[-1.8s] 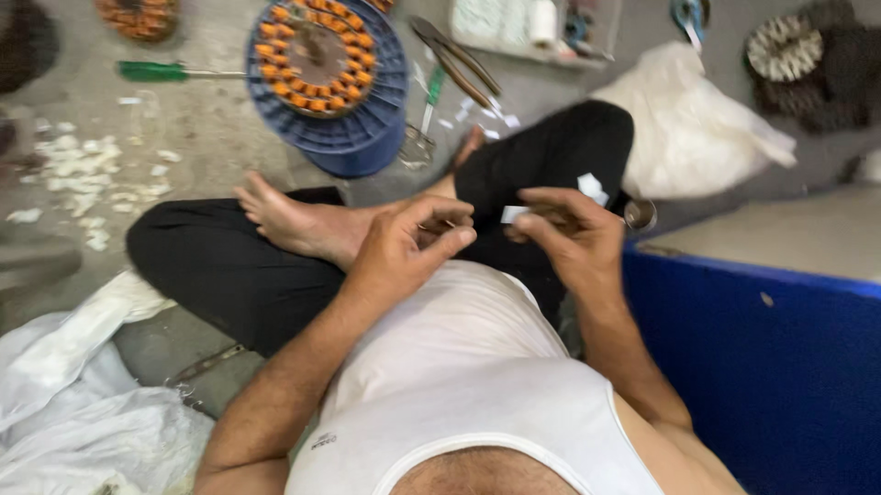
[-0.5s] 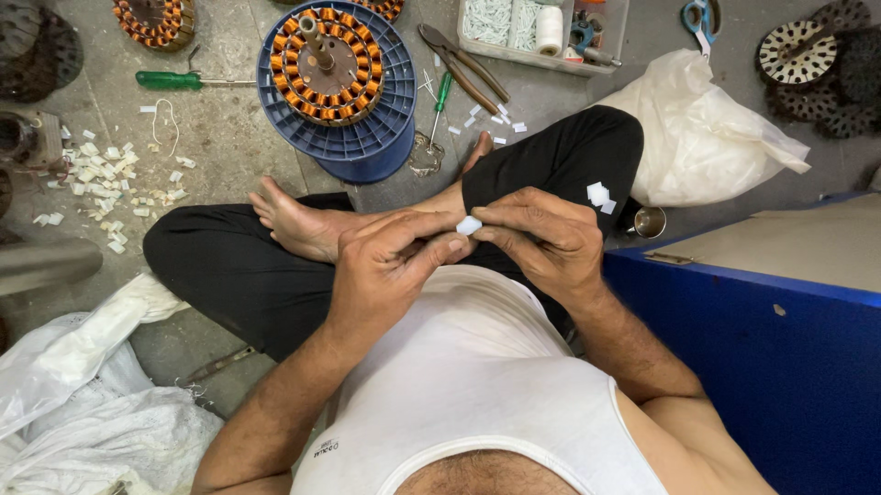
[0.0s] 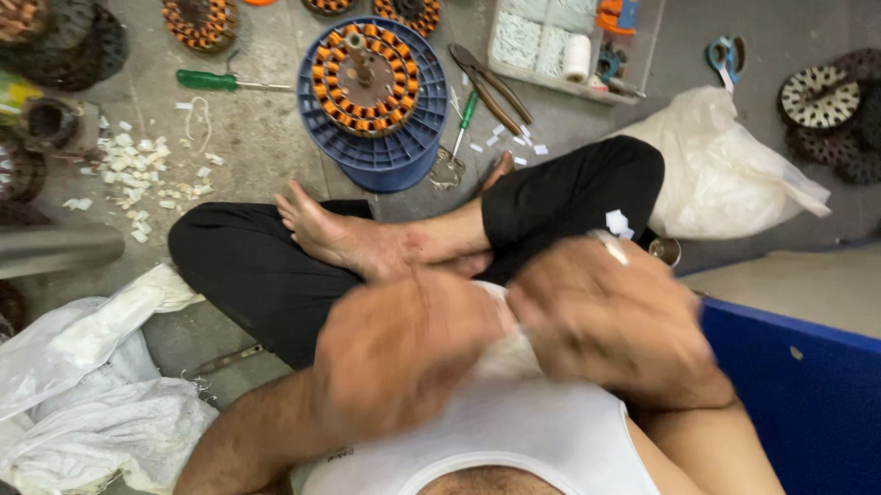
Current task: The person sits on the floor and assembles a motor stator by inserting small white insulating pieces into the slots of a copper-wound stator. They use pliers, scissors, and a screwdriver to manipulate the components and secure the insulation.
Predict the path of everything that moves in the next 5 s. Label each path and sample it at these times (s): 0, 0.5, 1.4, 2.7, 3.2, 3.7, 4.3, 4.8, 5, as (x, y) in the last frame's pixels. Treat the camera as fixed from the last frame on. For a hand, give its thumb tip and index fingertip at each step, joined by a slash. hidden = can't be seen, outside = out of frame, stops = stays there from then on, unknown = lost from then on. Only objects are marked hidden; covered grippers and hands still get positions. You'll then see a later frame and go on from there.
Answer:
copper-wound stator with shaft: (365, 80) (365, 80) (365, 80) (358, 83) (349, 86) (351, 83) (362, 103) (371, 93) (372, 86)
small white insulating piece: (507, 311) (485, 247) (452, 151) hidden hidden hidden hidden hidden hidden
left hand: (482, 340)/(489, 322) outside (368, 149)/(342, 125) (378, 107)/(376, 93) (377, 106)/(375, 94) (377, 103)/(375, 92) (371, 112)/(365, 96) (395, 115)/(374, 110) (398, 110)/(382, 103)
right hand: (525, 330)/(539, 320) (563, 465)/(596, 449) (471, 165)/(487, 152) (393, 108)/(405, 92) (391, 119)/(382, 102) (400, 122)/(383, 101) (465, 153)/(455, 122) (610, 235)/(627, 209) (609, 232)/(623, 212)

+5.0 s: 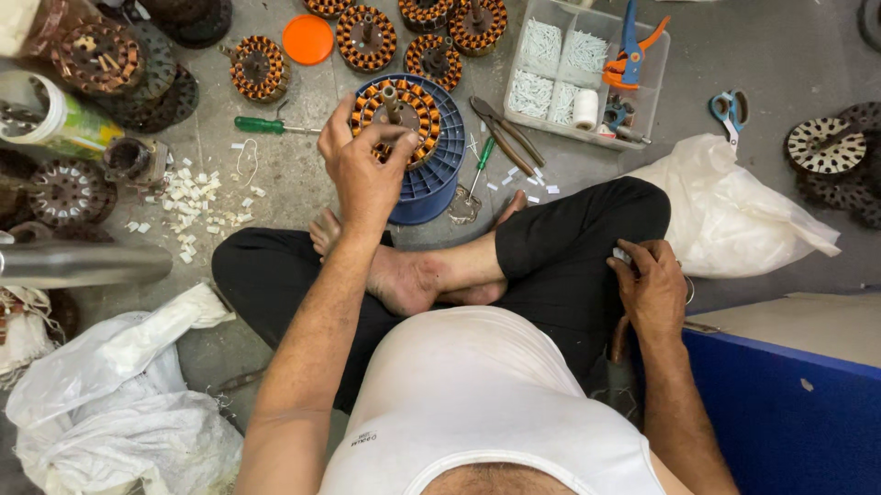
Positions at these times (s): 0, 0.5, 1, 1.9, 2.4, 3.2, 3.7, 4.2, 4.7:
small white insulating piece: (621, 256) (618, 261) (632, 264) (541, 263) (511, 257) (495, 278) (500, 289) hidden hidden
left hand: (415, 141)/(402, 135) (409, 123)/(398, 124) (396, 147)/(381, 133) (532, 268)/(536, 250) (508, 268)/(508, 249) (486, 292)/(483, 268) (493, 308)/(488, 282) (414, 221)/(406, 207) (384, 191)/(367, 171)
right hand: (608, 263)/(621, 244) (616, 262)/(623, 249) (637, 271)/(641, 247) (553, 269)/(555, 247) (526, 265)/(526, 231) (510, 273)/(512, 258) (522, 299)/(527, 283) (511, 199)/(502, 188) (539, 133)/(539, 127)

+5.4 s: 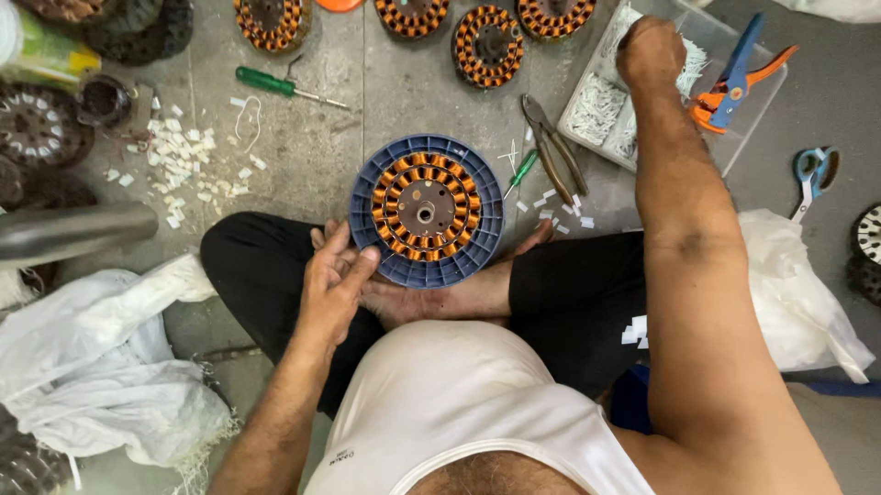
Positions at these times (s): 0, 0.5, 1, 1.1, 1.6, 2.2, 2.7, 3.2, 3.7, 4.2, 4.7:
left hand: (375, 251)/(369, 214) (361, 245)/(334, 215) (380, 278)/(375, 268) (385, 282)/(382, 271) (432, 262)/(426, 239) (438, 247)/(428, 231) (438, 245)/(432, 231) (437, 248)/(433, 231) (420, 242)/(422, 216) (425, 249)/(420, 237) (430, 249)/(423, 242)
right hand: (625, 43)/(633, 34) (644, 41)/(658, 24) (416, 249)/(425, 230) (415, 244)/(427, 229) (433, 249)/(445, 243) (449, 238)/(445, 210) (439, 237)/(454, 189) (436, 237)/(448, 185) (432, 235)/(447, 175) (438, 236)/(459, 168) (434, 238)/(452, 171)

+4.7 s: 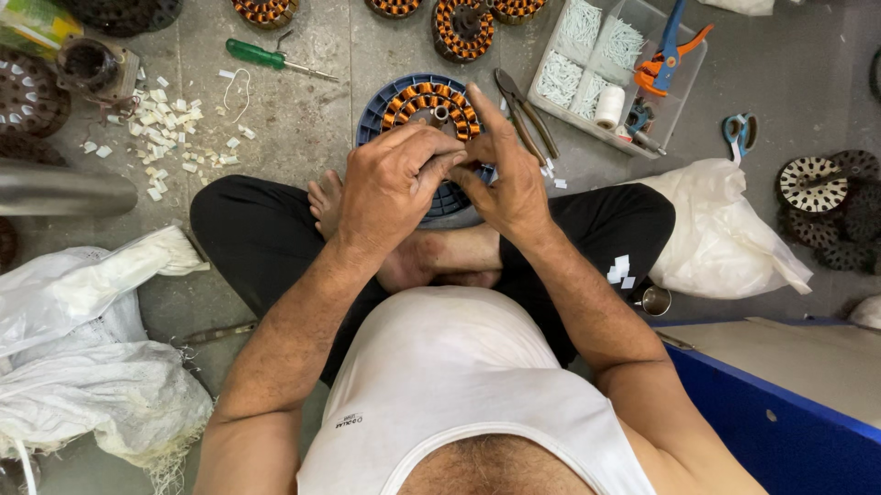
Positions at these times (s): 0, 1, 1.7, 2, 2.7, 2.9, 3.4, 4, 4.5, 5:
left hand: (462, 155)/(456, 148) (446, 189)/(392, 125) (449, 188)/(416, 140) (450, 177)/(431, 147) (445, 162)/(435, 153) (448, 159)/(438, 152) (452, 158)/(441, 154) (445, 157)/(443, 148) stops
right hand: (448, 172)/(479, 89) (463, 172)/(464, 143) (448, 162)/(452, 148) (439, 161)/(442, 131) (454, 133)/(459, 127) (457, 133)/(464, 126) (460, 129)/(467, 124) (467, 138)/(473, 130) (469, 161)/(450, 144) (459, 149)/(461, 134)

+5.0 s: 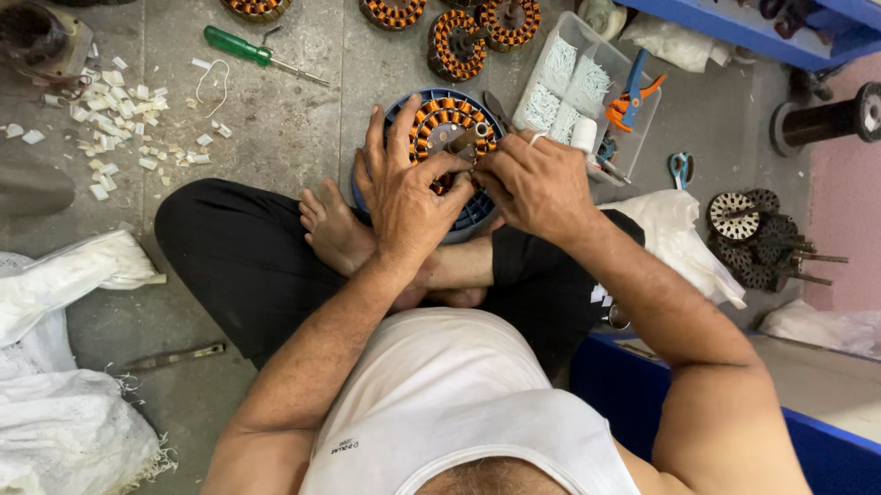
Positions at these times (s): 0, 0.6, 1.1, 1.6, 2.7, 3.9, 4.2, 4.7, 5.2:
right hand: (482, 178)/(487, 164) (498, 189)/(509, 156) (504, 190)/(483, 172) (491, 183)/(495, 170) (488, 184)/(490, 167) (487, 169)/(493, 182) (501, 191)/(488, 168) (484, 169)/(495, 175) (486, 184)/(490, 169)

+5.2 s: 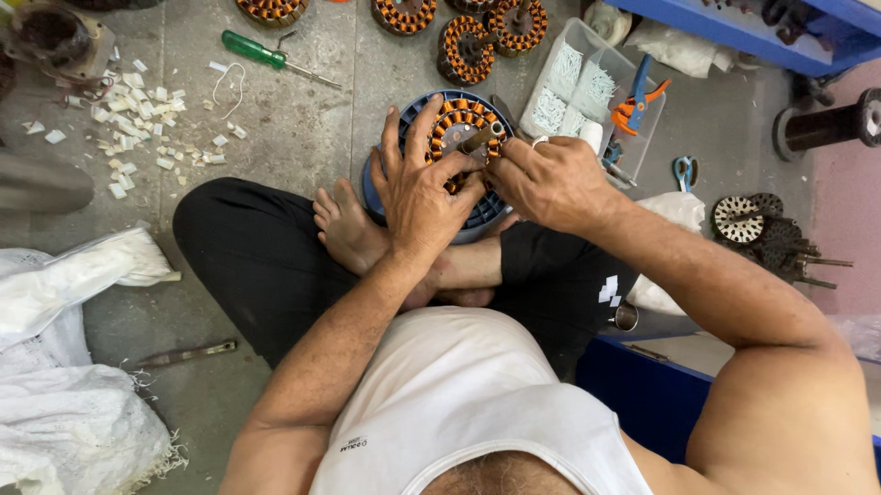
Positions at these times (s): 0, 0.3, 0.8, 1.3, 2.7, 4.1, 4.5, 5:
small white insulating piece: hidden (612, 303) (612, 303) (614, 300) (618, 355) (645, 292) (535, 227) (506, 192)
left hand: (480, 185)/(476, 171) (476, 182)/(476, 171) (466, 193)/(462, 177) (465, 210)/(439, 181) (607, 396)/(630, 372) (483, 241)/(474, 119) (469, 216)/(454, 137) (482, 180)/(453, 168)
right hand: (498, 180)/(502, 166) (527, 166)/(537, 159) (639, 275)/(643, 268) (609, 302)/(617, 292) (628, 370)/(645, 353) (650, 289)/(651, 285) (546, 233)/(548, 228) (514, 193)/(516, 192)

